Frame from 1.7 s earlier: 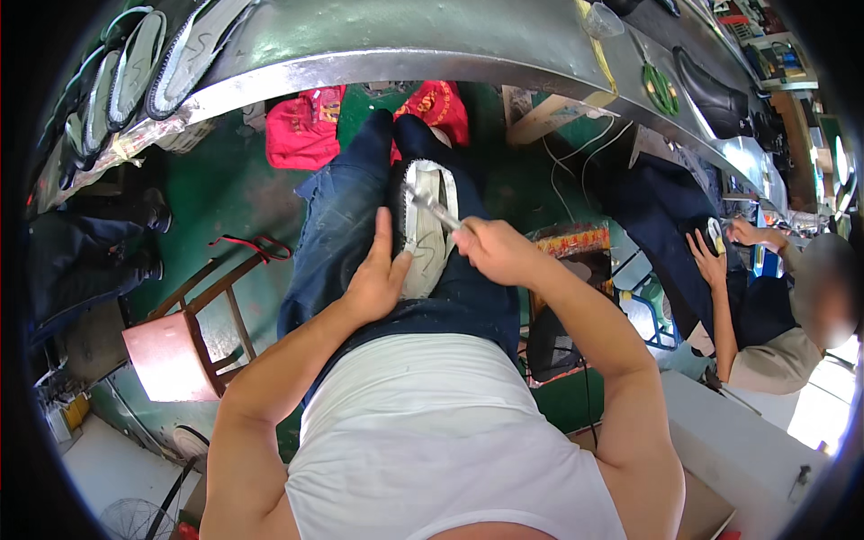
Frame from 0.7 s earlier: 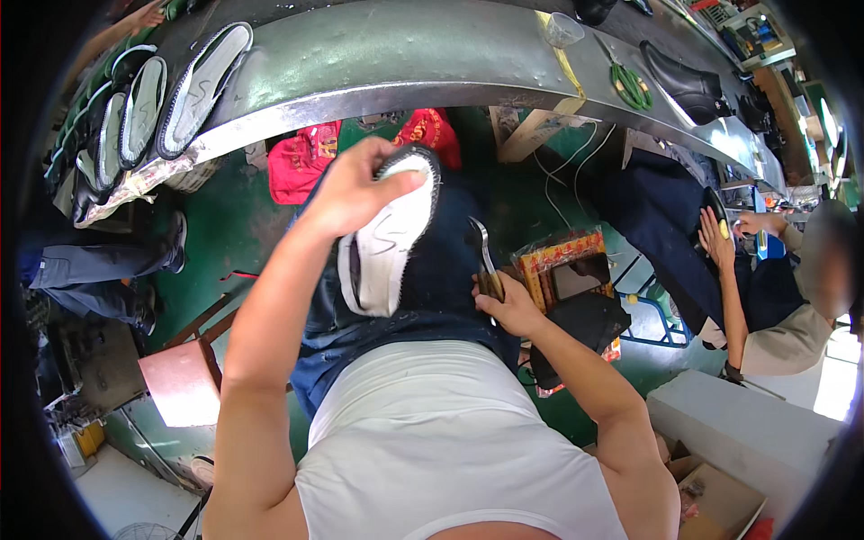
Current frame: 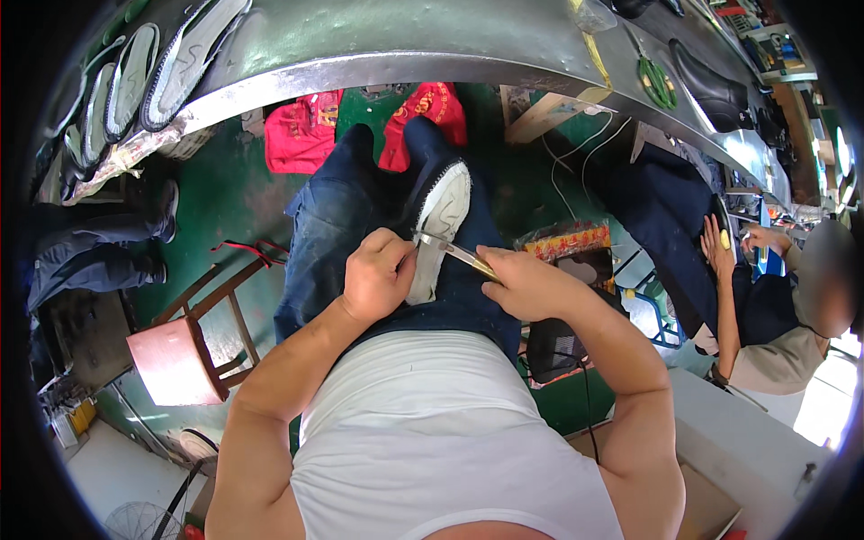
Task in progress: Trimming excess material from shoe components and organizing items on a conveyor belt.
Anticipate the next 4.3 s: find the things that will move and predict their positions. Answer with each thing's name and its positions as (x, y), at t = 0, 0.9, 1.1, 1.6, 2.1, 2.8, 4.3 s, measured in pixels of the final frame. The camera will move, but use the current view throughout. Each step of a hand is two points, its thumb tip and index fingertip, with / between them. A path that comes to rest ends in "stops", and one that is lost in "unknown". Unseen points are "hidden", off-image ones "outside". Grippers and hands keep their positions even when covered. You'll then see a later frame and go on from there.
metal lasting pliers: (462, 254) (455, 241) (477, 238) (488, 249) (474, 281) (472, 256) (480, 272)
black boot with white insole: (436, 229) (428, 219) (428, 221) (404, 219) (399, 224) (405, 234) (408, 241)
left hand: (410, 253)/(411, 247) (419, 216)/(404, 186) (419, 199)/(419, 191) (405, 161)/(409, 180) (396, 168)/(402, 183) (413, 187)/(388, 191) (407, 181)/(372, 191)
right hand: (484, 286)/(480, 254) (462, 275)/(460, 272) (480, 273)/(477, 275) (481, 276)/(479, 276) (491, 313)/(487, 292) (507, 279)/(505, 259) (517, 310)/(523, 305)

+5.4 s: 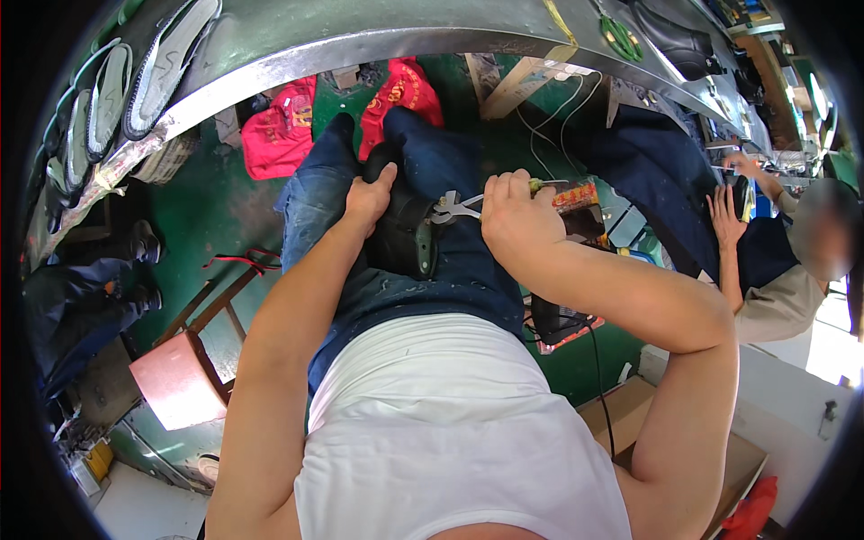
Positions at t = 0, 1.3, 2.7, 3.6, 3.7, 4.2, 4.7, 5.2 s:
metal lasting pliers: (473, 207) (485, 235) (457, 225) (544, 226) (528, 220) (468, 227) (458, 215) (441, 199)
black boot with white insole: (402, 223) (393, 190) (386, 216) (421, 179) (399, 177) (417, 199) (433, 198) (415, 188)
left hand: (393, 164)/(360, 180) (431, 199)/(419, 201) (387, 141)/(356, 143) (388, 121)/(403, 141) (421, 164)/(393, 132) (390, 206)/(389, 195) (417, 217)/(408, 220) (399, 191)/(386, 167)
right hand: (507, 216)/(503, 180) (489, 271)/(492, 273) (487, 259)/(495, 250) (545, 264)/(530, 253) (528, 256)/(516, 248) (485, 261)/(480, 250) (483, 238)/(483, 228) (459, 211)/(468, 207)

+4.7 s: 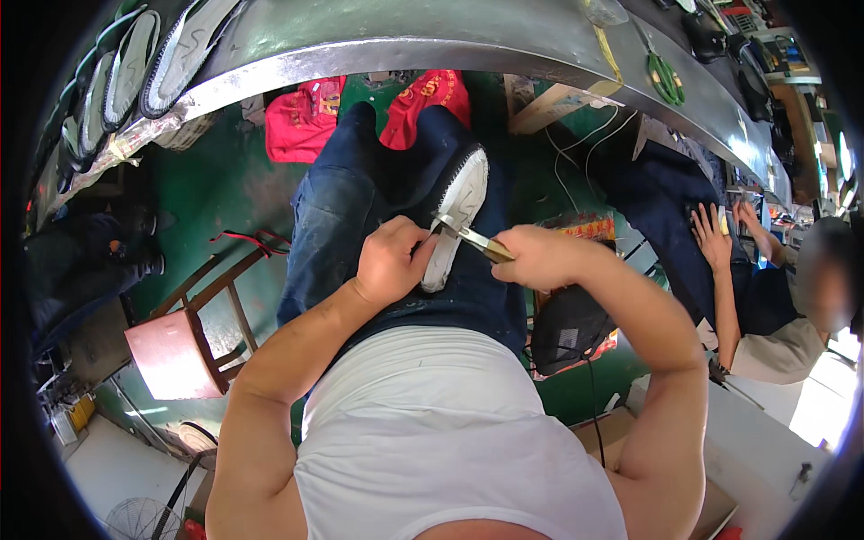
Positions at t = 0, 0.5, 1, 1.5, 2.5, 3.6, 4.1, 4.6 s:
metal lasting pliers: (475, 239) (460, 218) (467, 195) (452, 210) (448, 173) (495, 230) (486, 221) (486, 216)
black boot with white insole: (452, 219) (435, 208) (435, 207) (433, 201) (432, 205) (417, 201) outside outside
left hand: (433, 236)/(424, 238) (418, 207)/(409, 177) (429, 200)/(406, 166) (421, 202)/(415, 156) (426, 203)/(396, 163) (420, 158)/(420, 157) outside outside
right hand: (496, 267)/(497, 255) (476, 234)/(486, 230) (485, 202)/(495, 201) (443, 221)/(447, 240) (456, 182)/(471, 195) (502, 237)/(486, 252) (497, 223)/(478, 244) (498, 216)/(478, 240)

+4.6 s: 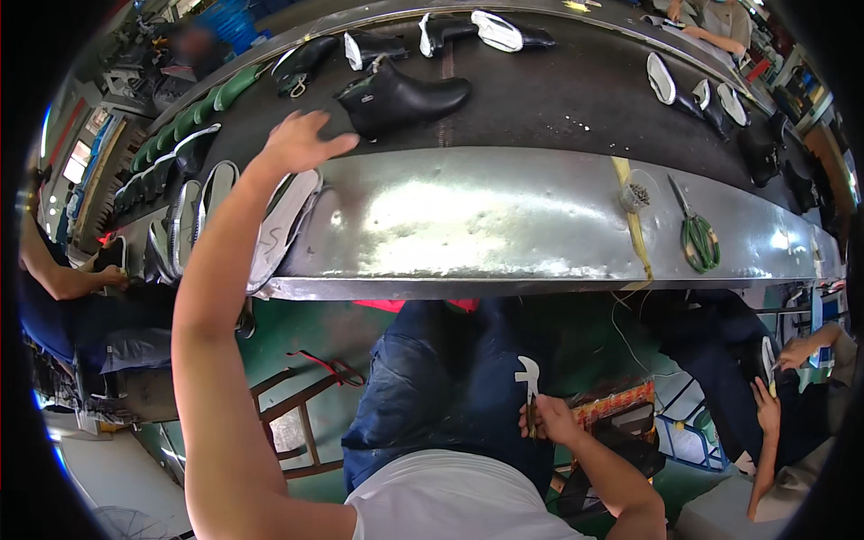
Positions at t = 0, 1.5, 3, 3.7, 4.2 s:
metal lasting pliers: (531, 391) (485, 408) (496, 422) (498, 411) (483, 413)
black boot with white insole: (283, 227) (449, 399) (490, 382) (495, 384) (485, 368)
left hand: (352, 145)/(325, 118) (441, 378)/(442, 343) (470, 423)/(454, 374) (473, 419)/(456, 377) (437, 369)/(449, 360)
right hand: (540, 392)/(522, 411) (479, 433)/(481, 439) (515, 445)/(515, 412) (526, 436)/(533, 421) (492, 431)/(499, 418)

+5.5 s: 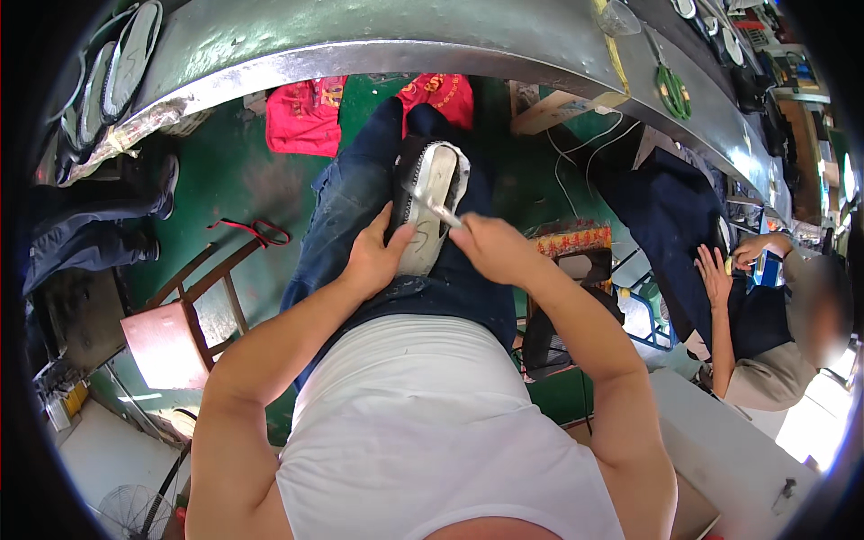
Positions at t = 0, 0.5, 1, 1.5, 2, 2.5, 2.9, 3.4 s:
metal lasting pliers: (443, 212) (444, 220) (508, 154) (497, 205) (517, 224) (469, 252) (482, 251) (471, 245)
black boot with white insole: (428, 209) (427, 204) (423, 205) (423, 202) (414, 215) (436, 225) (446, 229) (439, 223)
left hand: (411, 226)/(389, 204) (420, 268)/(390, 193) (419, 268)/(386, 194) (419, 260)/(386, 187) (453, 153)/(426, 108) (410, 222)/(404, 222) (418, 231)/(413, 234) (422, 246)/(420, 191)
right hand: (459, 222)/(463, 227) (451, 237)/(464, 240) (499, 168)/(481, 184) (487, 209)/(479, 224) (504, 232)/(502, 237) (480, 286)/(483, 283) (478, 274)/(490, 286) (489, 253)/(488, 237)

